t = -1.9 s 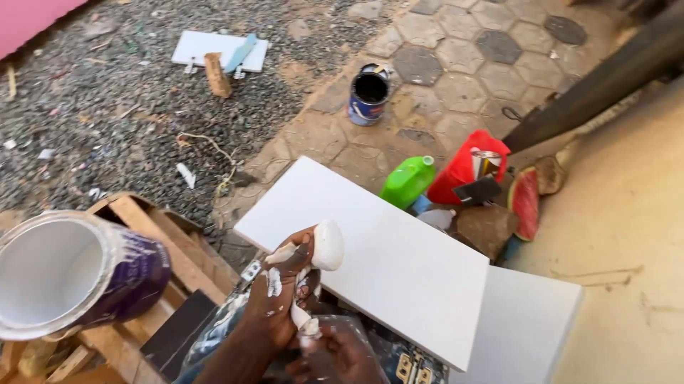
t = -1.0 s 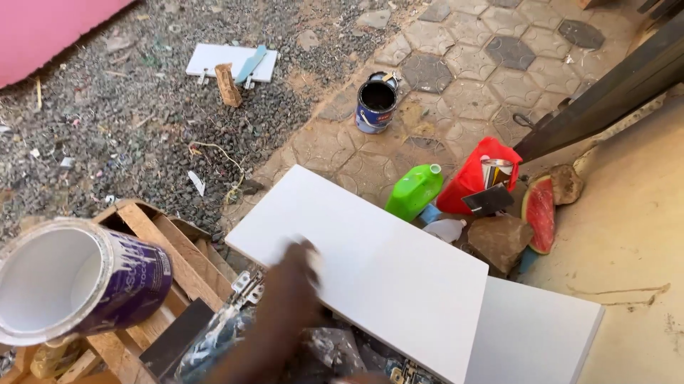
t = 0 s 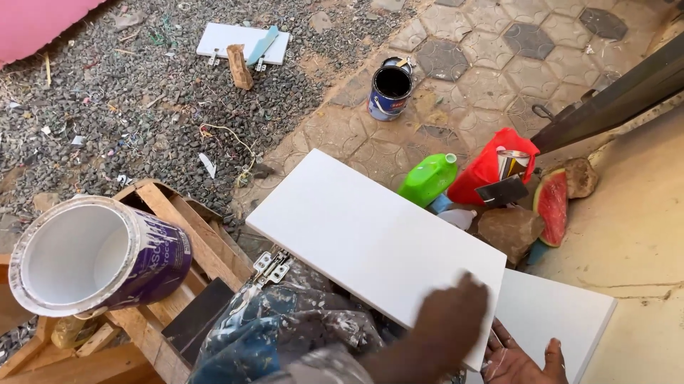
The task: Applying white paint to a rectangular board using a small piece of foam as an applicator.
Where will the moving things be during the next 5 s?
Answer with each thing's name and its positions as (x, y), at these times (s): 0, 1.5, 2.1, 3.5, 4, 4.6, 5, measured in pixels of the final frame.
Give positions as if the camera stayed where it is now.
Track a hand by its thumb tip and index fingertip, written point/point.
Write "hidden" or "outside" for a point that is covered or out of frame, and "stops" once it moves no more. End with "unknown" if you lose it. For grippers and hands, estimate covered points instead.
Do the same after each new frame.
small white foam applicator: (473, 283) (320, 253) (512, 244) (259, 162) (89, 242) (119, 252) (136, 233)
white rectangular board with hinges: (376, 254) (373, 247) (362, 245) (364, 234) stops
left hand: (465, 313)/(475, 302) (317, 262)/(322, 265) (505, 233)/(505, 239) (231, 162)/(249, 147) (78, 239)/(70, 233) (92, 245)/(109, 252) (115, 206)/(126, 214)
right hand: (556, 333)/(490, 317) (539, 341)/(484, 332) (547, 367)/(480, 340) (248, 214)/(240, 199) (136, 293)/(140, 260) (128, 311)/(142, 250) (166, 304)/(196, 247)

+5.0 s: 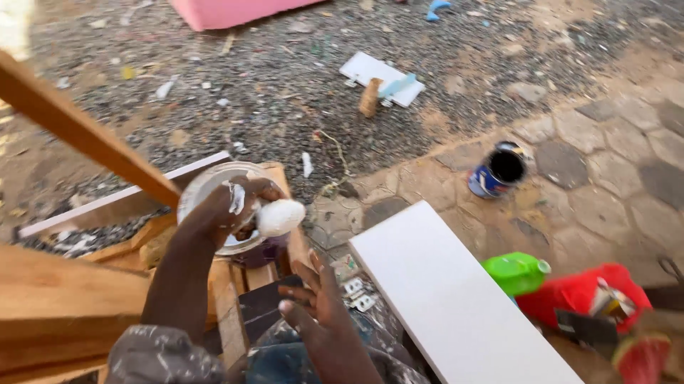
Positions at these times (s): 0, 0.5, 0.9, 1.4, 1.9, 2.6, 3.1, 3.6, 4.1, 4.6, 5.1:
small white foam applicator: (280, 218) (533, 330) (543, 335) outside (483, 269) (455, 257) (525, 351) outside (402, 206) (420, 192) (418, 200)
white rectangular board with hinges: (449, 309) (449, 309) (456, 324) (446, 324) (440, 321) (439, 322) (446, 330) stops
left hand: (278, 190)/(280, 199) (543, 326)/(535, 311) (532, 332)/(531, 333) (569, 371)/(582, 371) (476, 272)/(482, 272) (448, 267)/(452, 260) (472, 297)/(479, 293) outside (399, 201)/(402, 205) (428, 189)/(426, 186) (411, 198)/(424, 199)
right hand: (287, 292)/(314, 250) outside outside outside outside outside outside outside outside outside outside

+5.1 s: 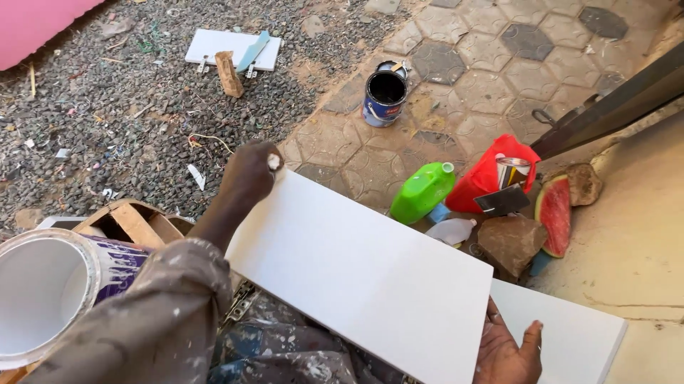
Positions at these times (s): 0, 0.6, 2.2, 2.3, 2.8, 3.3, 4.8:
small white foam applicator: (276, 166) (359, 180) hidden (495, 301) (490, 253) (354, 157) (82, 298)
white rectangular board with hinges: (363, 277) (356, 276) (346, 270) (349, 260) (349, 267) (360, 267) (360, 267)
left hand: (268, 168)/(282, 162) (354, 181)/(347, 181) outside (509, 362)/(504, 353) (498, 241)/(496, 241) (351, 152)/(354, 136) (72, 276)/(66, 288)
right hand: (538, 323)/(482, 295) (543, 318)/(483, 286) (532, 334)/(478, 292) (526, 331)/(475, 292) (534, 336)/(475, 295) (575, 346)/(525, 317) outside/(74, 346)

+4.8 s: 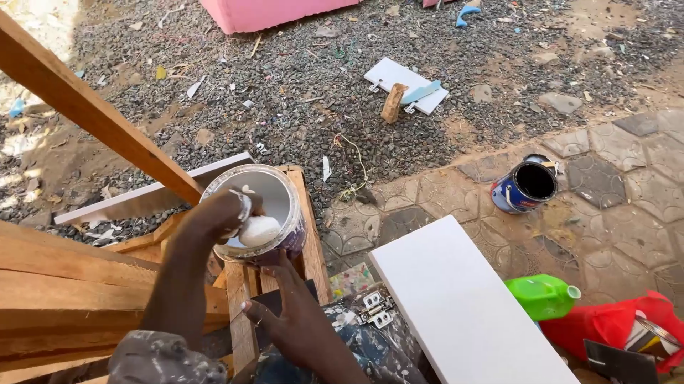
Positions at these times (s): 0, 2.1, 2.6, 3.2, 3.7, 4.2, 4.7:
small white foam applicator: (259, 230) hidden (386, 224) (453, 208) (384, 241) (376, 255) (386, 240)
left hand: (261, 211)/(255, 218) outside (389, 224)/(396, 222) (449, 202)/(461, 206) (385, 228)/(386, 235) (367, 257)/(386, 250) (391, 226)/(389, 233)

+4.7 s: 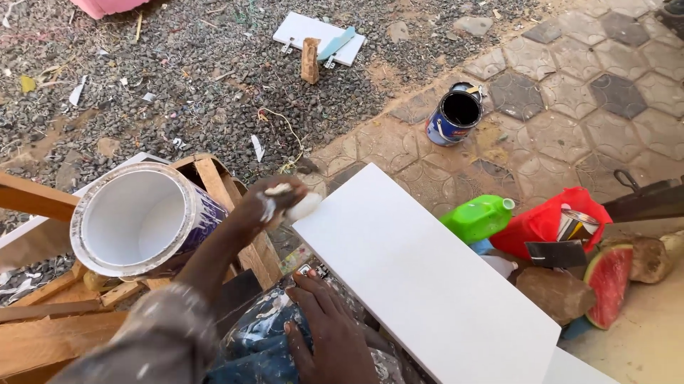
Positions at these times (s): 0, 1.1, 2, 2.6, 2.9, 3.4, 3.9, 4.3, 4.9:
small white foam applicator: (302, 206) (305, 215) (206, 221) (171, 211) (181, 222) (155, 214) (153, 234) (388, 262) (413, 212)
white rectangular board with hinges: (422, 288) (422, 288) (422, 288) (422, 288) (422, 288) (422, 288) (422, 288) (422, 288) (405, 284)
left hand: (303, 190)/(305, 198) (295, 221)/(316, 211) (207, 206)/(204, 203) (161, 201)/(178, 191) (163, 213)/(172, 215) (139, 198)/(139, 209) (157, 218)/(149, 215) (381, 249)/(383, 245) (420, 202)/(417, 201)
right hand: (287, 324)/(286, 290) (288, 317)/(286, 287) (261, 319)/(264, 291) (188, 335)/(197, 290) (187, 340)/(198, 294) (187, 352)/(202, 305) (186, 331)/(193, 286) outside/(365, 369) (598, 359)/(550, 339)

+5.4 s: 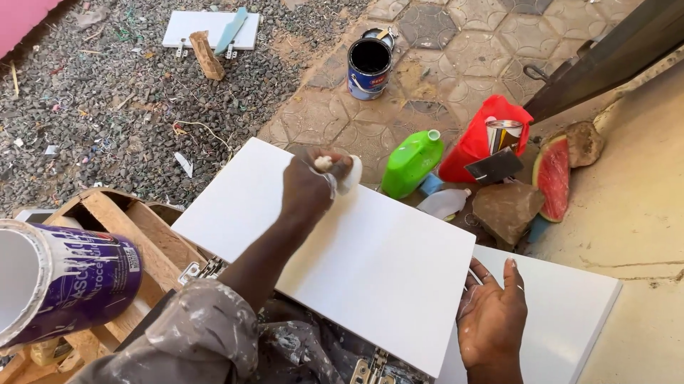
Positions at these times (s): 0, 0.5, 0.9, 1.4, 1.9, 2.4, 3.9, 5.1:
small white foam applicator: (347, 173) (279, 151) (260, 140) (236, 127) (238, 135) (240, 144) (268, 138) hidden
left hand: (350, 161)/(342, 166) (270, 153)/(281, 150) (477, 263)/(484, 254) (232, 132)/(244, 130) (471, 259)/(473, 252) (237, 146)/(243, 148) (288, 135)/(271, 136) outside
right hand: (511, 260)/(465, 253) (506, 272)/(468, 263) (517, 295)/(459, 268) (515, 288)/(454, 270) (514, 299)/(489, 280) (501, 287)/(443, 269) (511, 297)/(446, 271) (525, 309)/(459, 262)

